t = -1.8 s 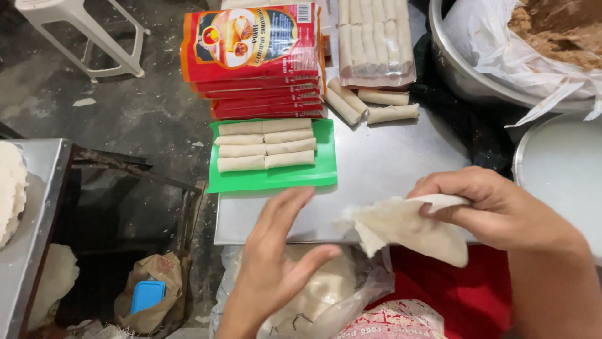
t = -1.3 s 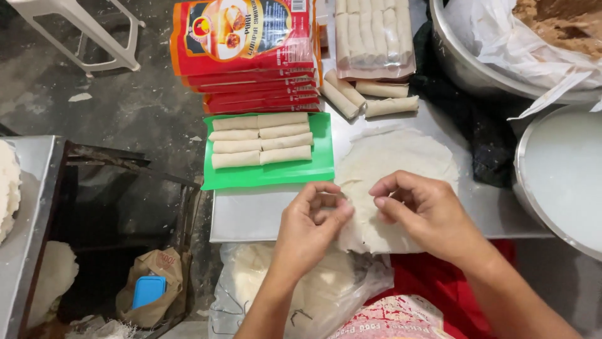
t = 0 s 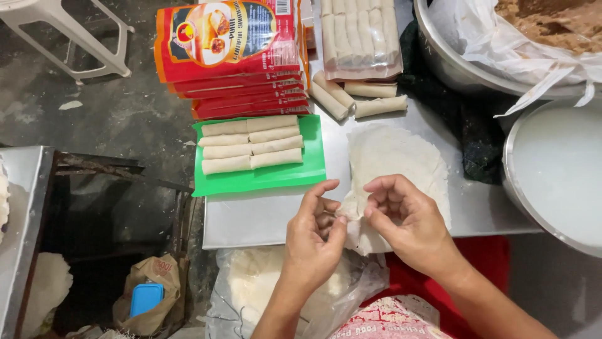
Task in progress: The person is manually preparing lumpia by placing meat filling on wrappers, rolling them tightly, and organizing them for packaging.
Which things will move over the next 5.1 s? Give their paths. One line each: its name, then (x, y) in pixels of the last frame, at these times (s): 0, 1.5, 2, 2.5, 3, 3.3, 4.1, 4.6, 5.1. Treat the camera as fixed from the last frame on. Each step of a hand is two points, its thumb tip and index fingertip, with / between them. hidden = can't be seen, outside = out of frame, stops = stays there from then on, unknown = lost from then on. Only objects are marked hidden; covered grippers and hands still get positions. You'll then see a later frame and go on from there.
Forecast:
lumpia wrapper made into a roll: (395, 179) (362, 229) (366, 230) (379, 222) (403, 197) (438, 187) (382, 180) (413, 212) (402, 164)
thin round lumpia wrapper: hidden hidden hidden (343, 237) (307, 210) (257, 206) (240, 163) stops
left hand: (342, 217)/(337, 184) (352, 214)/(336, 178) (325, 194)/(332, 191) (329, 186)/(328, 193) (269, 183)/(272, 187) (200, 189)/(205, 195) (387, 263)/(377, 233) (390, 189)/(389, 180) (344, 197)/(334, 176)
right hand: (367, 210)/(366, 193) (384, 212)/(358, 196) (376, 189)/(369, 191) (384, 213)/(378, 216) (429, 183)/(421, 178) (475, 173)/(470, 173) (433, 218)/(443, 174) (449, 241)/(434, 192) (421, 113)/(412, 83)

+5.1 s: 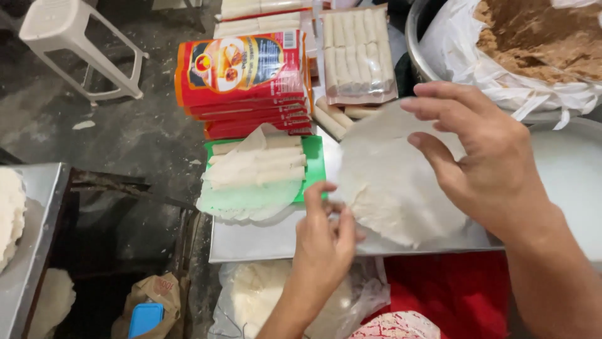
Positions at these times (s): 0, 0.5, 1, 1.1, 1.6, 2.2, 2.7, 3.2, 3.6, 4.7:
lumpia wrapper made into a roll: (400, 179) (385, 191) (382, 202) (373, 201) (374, 203) (388, 208) (384, 207) (385, 207) (383, 208) (384, 196)
metal fork: (582, 71) (582, 71) (582, 71) (582, 71) (582, 71) (582, 71) outside (546, 28) (550, 35) (402, 230)
left hand: (346, 210)/(336, 190) (378, 245)/(387, 251) (391, 251)/(392, 263) (382, 247)/(391, 254) (379, 241)/(390, 251) (380, 242)/(386, 256) (379, 245)/(381, 256) (380, 245)/(381, 256) (377, 242)/(379, 255) (369, 225)/(369, 234)
right hand: (415, 133)/(406, 106) (506, 233)/(525, 190) (442, 205)/(451, 161) (378, 203)/(384, 151) (350, 199)/(357, 156) (510, 131)/(493, 133) outside (591, 32)/(560, 26) outside/(596, 35) (456, 250)/(420, 233)

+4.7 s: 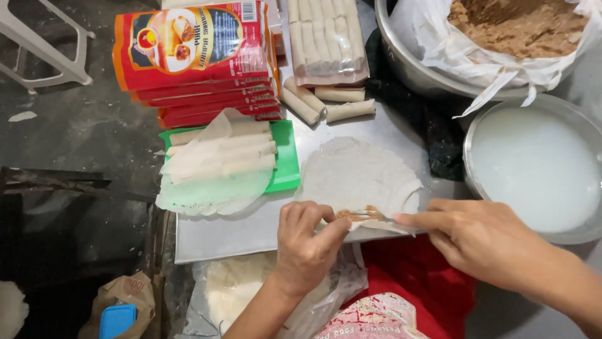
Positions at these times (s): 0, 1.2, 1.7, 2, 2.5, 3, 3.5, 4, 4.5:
lumpia wrapper made into a roll: (359, 184) (357, 194) (367, 176) (355, 170) (356, 179) (361, 175) (339, 174) (349, 174) (350, 172)
metal fork: (378, 218) (451, 160) (509, 89) (551, 37) stops
left hand: (345, 214)/(345, 224) (342, 233)/(340, 241) (343, 174)/(344, 168) (352, 205)/(352, 195) (352, 209)/(346, 212) (333, 207)/(376, 197) (294, 215)/(304, 210) (338, 206)/(346, 202) (342, 190)/(338, 195)
right hand: (430, 234)/(396, 218) (492, 176)/(452, 173) unknown

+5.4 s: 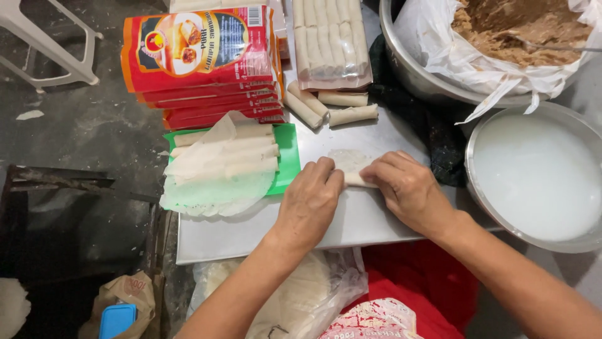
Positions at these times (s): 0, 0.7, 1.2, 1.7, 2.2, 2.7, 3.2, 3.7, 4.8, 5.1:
lumpia wrapper made into a roll: (354, 175) (354, 161) (354, 150) (374, 231) (354, 194) (337, 162) stops
clear plastic pack of lumpia: (221, 5) (221, 5) (221, 5) (221, 5) (221, 5) (219, 3) outside hidden (295, 222) (296, 228)
left hand: (328, 179)/(331, 186) (325, 168)/(332, 170) (342, 158)/(337, 141) (346, 234)/(358, 215) (241, 221)/(222, 208) (236, 215)/(227, 206) (234, 216)/(238, 205) (249, 219)/(236, 201) (298, 243)/(290, 205) (290, 242)/(284, 206)
right hand: (366, 176)/(363, 177) (370, 164)/(365, 163) (361, 159)/(358, 140) (375, 263)/(349, 245) (309, 155)/(314, 143) outside outside unknown

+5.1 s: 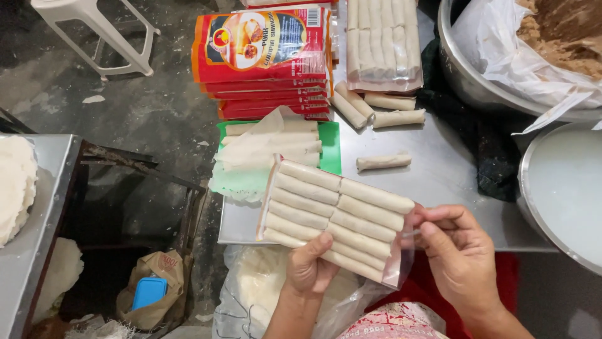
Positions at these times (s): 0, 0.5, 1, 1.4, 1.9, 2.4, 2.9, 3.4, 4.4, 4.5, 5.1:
lumpia wrapper made into a roll: (383, 162) (383, 162) (383, 162) (383, 162) (383, 162) (382, 167) (403, 215) (398, 225) (378, 226) (379, 225) (384, 214)
clear plastic pack of lumpia: (337, 222) (337, 213) (334, 212) (332, 211) (284, 218) (284, 218) (291, 215) (301, 216) (320, 221) (328, 223) (348, 222)
rolled lumpia: (371, 213) (374, 204) (370, 207) (369, 204) (417, 181) (390, 105) stops
left hand: (329, 236)/(324, 201) (342, 234)/(344, 207) (347, 234)/(351, 209) (341, 224)/(330, 196) (296, 229)/(279, 205) (290, 227)/(275, 202) (297, 224)/(281, 198) (307, 228)/(289, 198) (326, 238)/(314, 203) (334, 241)/(322, 205) (346, 237)/(340, 206)
right hand: (422, 230)/(421, 218) (412, 230)/(401, 213) (393, 232)/(393, 219) (392, 222)/(394, 203) (441, 188)/(440, 172) (397, 176)/(394, 141) (421, 227)/(419, 211) (421, 228)/(414, 220) (418, 245)/(402, 222) (412, 236)/(412, 215) (462, 221)/(460, 202)

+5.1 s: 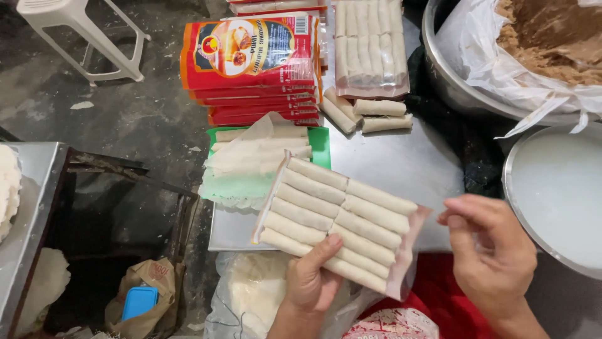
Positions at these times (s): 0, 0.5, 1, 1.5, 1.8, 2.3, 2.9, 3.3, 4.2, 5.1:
lumpia wrapper made into a roll: (374, 215) (387, 160) (274, 20) (283, 26) stops
thin round lumpia wrapper: (249, 162) (249, 162) (249, 162) (239, 177) (357, 231) (396, 184) (372, 196) (372, 199) (397, 210) (397, 208)
metal fork: hidden hidden hidden hidden hidden outside outside outside (596, 43) (576, 37)
clear plastic pack of lumpia: (339, 224) (360, 185) (252, 44) (256, 47) stops
left hand: (338, 238)/(331, 208) (277, 233)/(266, 178) (272, 244)/(272, 205) (256, 204)/(258, 203) (312, 176)/(315, 172) (405, 263)/(389, 237) (376, 240)/(386, 247) (376, 237)/(390, 246) (383, 246)/(383, 256) (384, 246)/(384, 256)
right hand: (450, 221)/(447, 202) (421, 169)/(418, 141) (306, 18)/(309, 23) (299, 194)/(285, 185) (404, 170)/(400, 164) (516, 227)/(541, 191) (363, 197)/(382, 150) (367, 191)/(387, 147) outside outside/(601, 37)

